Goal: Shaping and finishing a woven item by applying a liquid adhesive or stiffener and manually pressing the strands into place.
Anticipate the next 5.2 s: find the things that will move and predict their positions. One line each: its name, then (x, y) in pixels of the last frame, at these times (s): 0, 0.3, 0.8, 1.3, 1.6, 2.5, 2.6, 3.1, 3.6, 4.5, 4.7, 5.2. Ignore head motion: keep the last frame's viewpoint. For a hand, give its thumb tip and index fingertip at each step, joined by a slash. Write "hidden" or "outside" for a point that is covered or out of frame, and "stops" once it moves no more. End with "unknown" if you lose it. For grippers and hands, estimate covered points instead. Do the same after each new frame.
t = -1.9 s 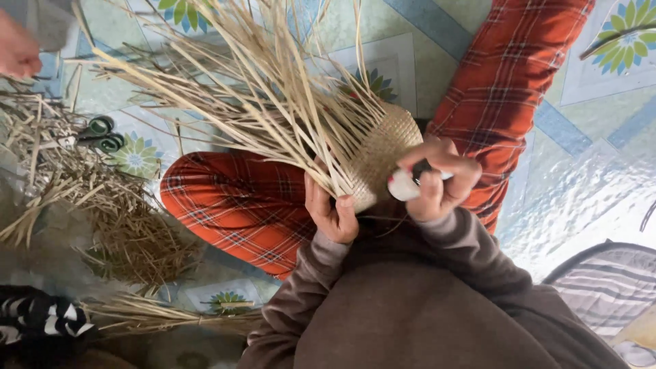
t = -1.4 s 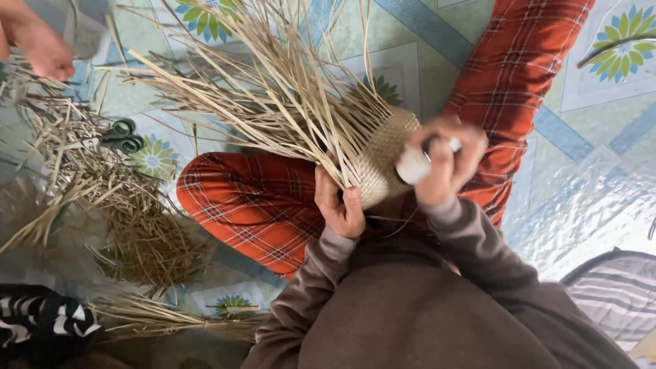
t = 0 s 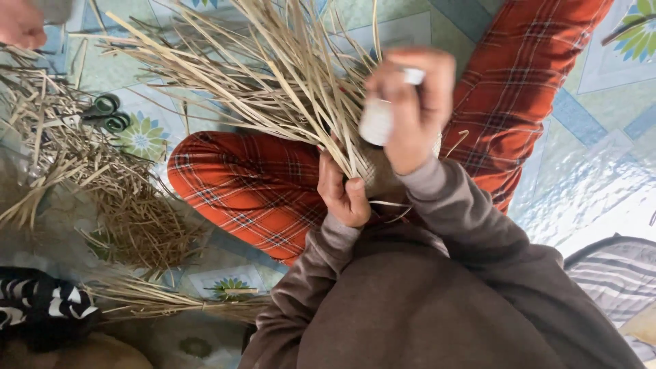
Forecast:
partly woven straw basket: (359, 144) (385, 134) (389, 148) (384, 153) (395, 138) (384, 129) (378, 136) (385, 131) (388, 133) (385, 133) stops
small dark bottle with white label and cap: (382, 113) (424, 169) (420, 195) (438, 161) (466, 157) (433, 130) (405, 84) (467, 102) (441, 86) (409, 68) (445, 122) (435, 113)
left hand: (360, 177)/(344, 139) (367, 171)/(350, 149) (340, 196)/(365, 175) (357, 187)/(346, 148) (374, 173)/(361, 156) (364, 179)/(338, 152) (364, 181)/(333, 156) (365, 182)/(324, 161) (366, 181)/(334, 163) (358, 176)/(334, 157) (358, 175)/(334, 163) (358, 172)/(330, 161)
right hand: (391, 83)/(398, 56) (438, 157)/(449, 151) (432, 193)/(432, 187) (467, 132)/(471, 118) (492, 139)/(493, 125) (446, 121)/(445, 115) (403, 59)/(407, 36) (502, 78)/(494, 72) (465, 57)/(462, 51) (407, 29)/(409, 22) (463, 94)/(469, 78) (452, 81)/(459, 65)

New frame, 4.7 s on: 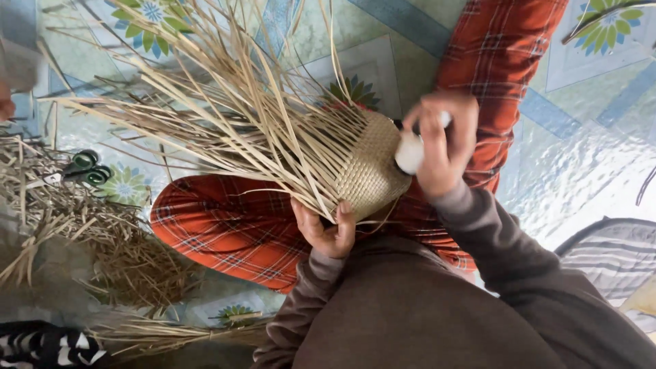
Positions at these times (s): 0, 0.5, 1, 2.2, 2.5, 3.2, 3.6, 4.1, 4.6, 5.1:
partly woven straw basket: (359, 162) (356, 163) (355, 174) (360, 172) (335, 181) (358, 174) stops
small dark bottle with white label and cap: (413, 149) (402, 141) (393, 153) (397, 222) (345, 154) (420, 177) (422, 176) (423, 178) (422, 174) (420, 173)
left hand: (340, 205)/(308, 202) (338, 201)/(304, 200) (348, 204)/(336, 204) (338, 211)/(331, 190) (328, 211)/(328, 189) (336, 190)/(333, 184) (350, 214)/(332, 186) (354, 213)/(334, 202) (362, 209)/(325, 195) (363, 207)/(330, 181)
right hand: (427, 119)/(431, 102) (413, 107)/(417, 91) (401, 116)/(396, 104) (403, 215)/(411, 210) (347, 120)/(349, 104) (448, 147)/(444, 133) (449, 145)/(445, 131) (448, 147)/(445, 132) (454, 144)/(446, 126) (453, 144)/(444, 124)

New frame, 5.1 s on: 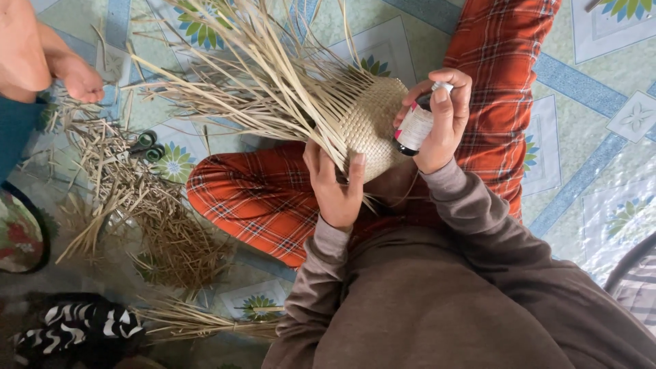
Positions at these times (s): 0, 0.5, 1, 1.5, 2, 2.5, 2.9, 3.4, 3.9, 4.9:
partly woven straw basket: (361, 123) (359, 125) (360, 127) (357, 134) (335, 124) (322, 112) (339, 121) (345, 127) (362, 125) (373, 119)
small dark bottle with white label and cap: (417, 124) (412, 120) (413, 122) (412, 129) (351, 126) (334, 129) (361, 170) (375, 176) (469, 99) (433, 79)
left hand: (362, 154)/(334, 130) (340, 169)/(337, 133) (325, 173)/(328, 137) (352, 172)/(323, 137) (345, 151)/(331, 158) (324, 149)/(332, 146) (294, 159)/(329, 150) (290, 159)/(326, 151) (361, 152)/(326, 138) (366, 158)/(316, 146)
right hand: (444, 91)/(438, 76) (437, 87)/(433, 73) (438, 90)/(432, 76) (441, 94)/(434, 79) (353, 91)/(353, 91) (333, 99)/(336, 95) (365, 164)/(368, 159) (379, 166)/(382, 164) (508, 70)/(514, 56) (448, 45)/(442, 39)

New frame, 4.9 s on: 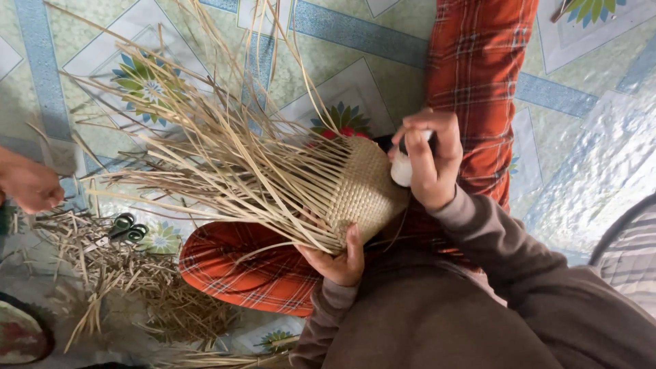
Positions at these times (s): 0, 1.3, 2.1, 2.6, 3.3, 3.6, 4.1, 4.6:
partly woven straw basket: (354, 187) (350, 189) (349, 192) (347, 188) (353, 197) (347, 194) stops
small dark bottle with white label and cap: (406, 164) (365, 146) (385, 209) (384, 227) (434, 157) (422, 191) (415, 199) (422, 201)
left hand: (354, 224)/(302, 232) (358, 221)/(307, 213) (350, 219)/(300, 225) (336, 232)/(314, 212) (325, 230)/(289, 215) (326, 220)/(283, 210) (343, 231)/(308, 207) (331, 215)/(293, 192)
right hand: (415, 130)/(408, 121) (360, 109)/(353, 97) (376, 185)/(373, 183) (374, 216)/(372, 205) (435, 136)/(440, 108) (399, 160)/(396, 144) (391, 181)/(379, 163) (402, 174)/(392, 162)

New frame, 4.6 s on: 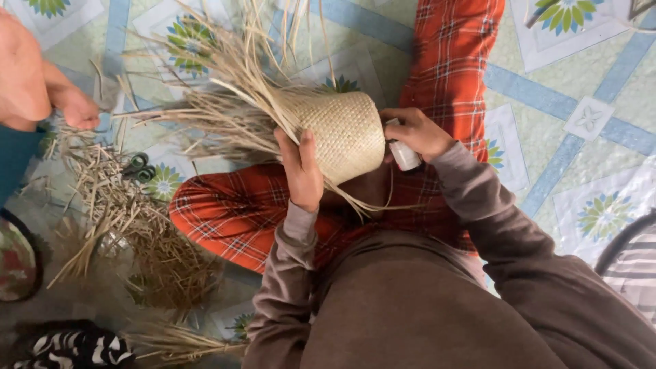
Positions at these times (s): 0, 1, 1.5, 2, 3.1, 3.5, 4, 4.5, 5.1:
partly woven straw basket: (333, 133) (327, 129) (327, 146) (330, 158) (340, 159) (327, 125) stops
small dark bottle with white label and cap: (402, 149) (381, 50) stops
left hand: (318, 146)/(288, 124) (322, 139)/(296, 131) (337, 180)/(281, 167) (342, 188)/(284, 173) (349, 196)/(288, 185) (317, 127)/(295, 120) (318, 125)/(288, 109) (322, 126)/(291, 112) (324, 126)/(291, 108)
right hand: (387, 126)/(379, 118) (365, 136)/(351, 102) (352, 150)/(340, 109) (335, 140)/(326, 130) (325, 133)/(326, 131) (314, 90)/(315, 90) (308, 91)/(313, 93) (304, 93)/(312, 90) (299, 94)/(307, 91)

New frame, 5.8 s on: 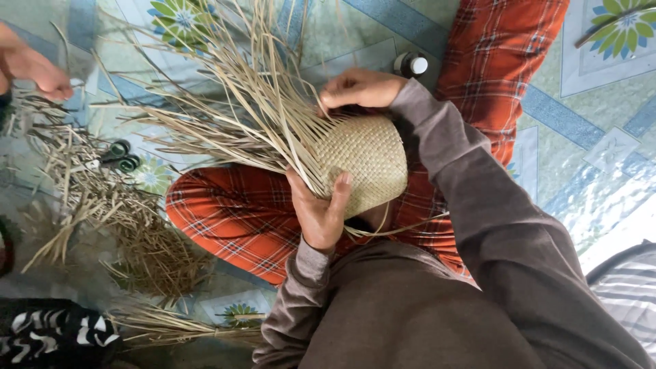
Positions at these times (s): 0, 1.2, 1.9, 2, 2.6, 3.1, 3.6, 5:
small dark bottle with white label and cap: (410, 66) (410, 66) (410, 66) (410, 66) (410, 66) (410, 66) (410, 66) (442, 125)
left hand: (346, 177)/(313, 153) (345, 174)/(308, 153) (335, 189)/(301, 165) (325, 192)/(291, 169) (309, 191)/(296, 155) (307, 183)/(298, 149) (310, 177)/(292, 145) (317, 177)/(275, 157)
right hand: (324, 103)/(323, 116) (368, 82)/(361, 60) (371, 163)/(360, 95) (360, 152)/(345, 91) (381, 167)/(355, 92) (343, 150)/(330, 101) (403, 36)/(463, 2) (461, 109)/(461, 103)

